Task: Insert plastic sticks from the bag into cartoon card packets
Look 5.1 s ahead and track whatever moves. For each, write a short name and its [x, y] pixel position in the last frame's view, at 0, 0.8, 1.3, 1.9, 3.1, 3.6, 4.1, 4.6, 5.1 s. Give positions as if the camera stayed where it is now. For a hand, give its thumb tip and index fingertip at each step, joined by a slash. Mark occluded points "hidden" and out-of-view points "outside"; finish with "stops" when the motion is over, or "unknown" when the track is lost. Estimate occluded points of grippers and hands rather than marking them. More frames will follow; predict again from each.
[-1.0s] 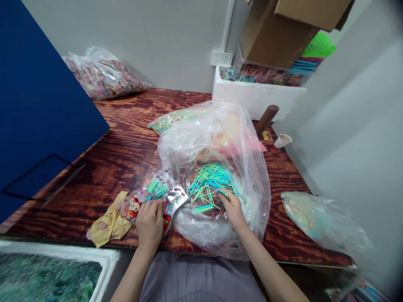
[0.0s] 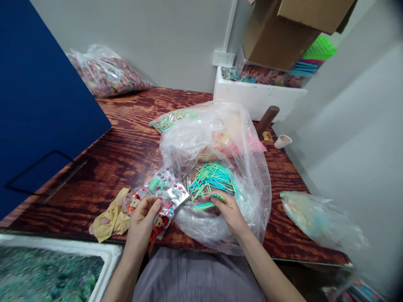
cartoon card packet: [162, 216] [163, 223] [163, 220] [169, 220] [177, 228] [180, 231] [180, 237] [182, 238] [180, 233]
bunch of green and blue sticks: [218, 198] [217, 201] [218, 202] [223, 190] [200, 194] [201, 199] [197, 199] [202, 192] [190, 212]
left hand: [160, 200]/[159, 204] [165, 201]/[165, 201] [168, 201]/[167, 199] [174, 201]/[175, 202] [181, 212]/[186, 212] [185, 215]/[189, 216] [188, 214]/[187, 222] [188, 213]/[190, 224] [187, 213]/[191, 217]
right hand: [211, 197]/[206, 198] [209, 201]/[204, 202] [209, 201]/[203, 201] [223, 194]/[214, 189] [199, 184]/[198, 185] [197, 193]/[193, 194] [192, 192]/[190, 194] [202, 184]/[200, 186] [190, 203]/[187, 193]

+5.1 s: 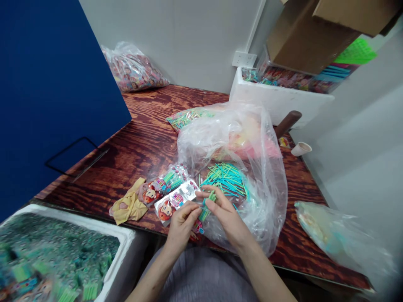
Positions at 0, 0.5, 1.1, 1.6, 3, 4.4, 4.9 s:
cartoon card packet: [199, 225] [195, 217] [158, 185] [162, 183] stops
bunch of green and blue sticks: [207, 207] [199, 210] [164, 180] [169, 178] stops
left hand: [202, 208]/[204, 213] [194, 205]/[198, 206] [165, 173]/[166, 176] [163, 176]/[163, 171] [220, 185]/[222, 185] outside [378, 232]/[368, 228]
right hand: [207, 198]/[204, 189] [206, 204]/[199, 204] [221, 198]/[216, 201] [235, 183]/[232, 183] [231, 190]/[228, 194] unknown

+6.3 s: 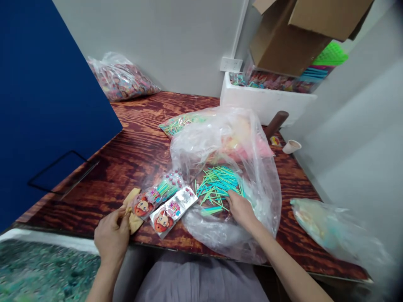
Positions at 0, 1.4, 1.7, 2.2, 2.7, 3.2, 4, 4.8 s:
bunch of green and blue sticks: hidden hidden [229, 188] [230, 192] [230, 190] [221, 198] [224, 199] [227, 202]
left hand: [128, 211]/[127, 212] [123, 208]/[124, 211] [123, 208]/[124, 211] [124, 207]/[123, 211] [124, 207]/[124, 211] [123, 207]/[123, 212] [129, 211]/[124, 201] [182, 204]/[177, 195]
right hand: [228, 198]/[227, 201] [231, 185]/[230, 188] [224, 186]/[226, 188] [228, 191]/[225, 193] [224, 192]/[222, 189] [216, 197]/[212, 197] [218, 198]/[212, 197] [219, 201]/[211, 198]

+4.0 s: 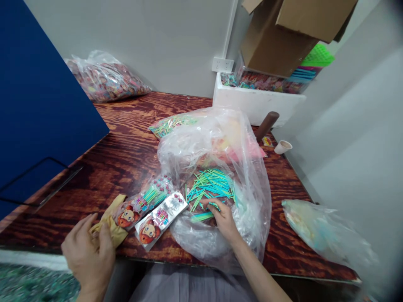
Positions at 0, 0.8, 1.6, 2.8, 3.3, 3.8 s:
cartoon card packet: [161, 219] [161, 219] [165, 213] [167, 245] [177, 249] [179, 241]
bunch of green and blue sticks: [214, 206] [216, 209] [219, 201] [220, 200] [202, 197] [186, 226]
left hand: [111, 223]/[104, 212] [170, 212]/[166, 202] [167, 212]/[168, 213] [174, 219]/[173, 222] [183, 225]/[187, 223] [180, 227]/[183, 221]
right hand: [208, 204]/[201, 203] [208, 208]/[200, 206] [212, 199]/[207, 200] [219, 190]/[217, 192] [205, 182]/[203, 185] [192, 206]/[189, 199]

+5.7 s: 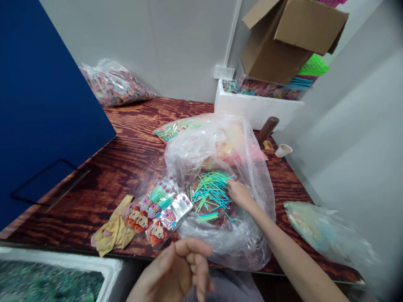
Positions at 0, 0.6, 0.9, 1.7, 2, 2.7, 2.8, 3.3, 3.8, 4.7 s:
cartoon card packet: [169, 219] [169, 219] [169, 219] [169, 219] [169, 219] [169, 219] [169, 219] [169, 219] [182, 222] [180, 222]
bunch of blue sticks: hidden [225, 198] [215, 207] [224, 205] [227, 205] [223, 203] [227, 204] [225, 207] stops
left hand: [179, 236]/[204, 245] [177, 224]/[187, 223] [207, 207]/[202, 188] [163, 228]/[165, 222] [152, 225]/[155, 221] [177, 212]/[175, 203] [177, 212]/[176, 203] [176, 210]/[173, 198] [169, 208]/[168, 210] [169, 209]/[166, 219]
right hand: [227, 187]/[226, 188] [221, 196]/[222, 201] [213, 214]/[214, 218] [219, 206]/[217, 209] [221, 205]/[219, 207] [220, 204]/[218, 206] stops

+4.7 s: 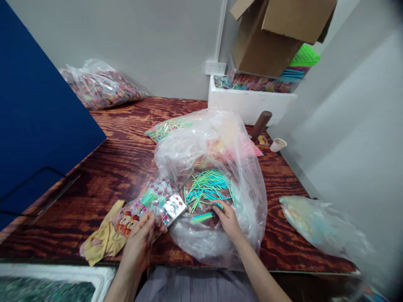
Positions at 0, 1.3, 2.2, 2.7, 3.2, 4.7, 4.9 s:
cartoon card packet: [156, 231] [163, 247] [181, 237] [179, 235] [150, 243] [145, 217] [145, 217]
bunch of blue sticks: [218, 206] [219, 189] [194, 207] [184, 225] [156, 222] [156, 208] [156, 208]
bunch of blue sticks: hidden hidden hidden hidden hidden [203, 216] [210, 212]
left hand: [156, 214]/[154, 224] [169, 224]/[172, 222] [183, 224]/[189, 223] [179, 223]/[183, 217] [158, 223]/[161, 215] [200, 199]/[202, 189] [197, 203]/[200, 192]
right hand: [210, 205]/[207, 205] [215, 189]/[213, 190] [187, 206]/[184, 207] [189, 215]/[184, 213] [209, 194]/[209, 192] [201, 217]/[200, 216] [207, 208]/[206, 207]

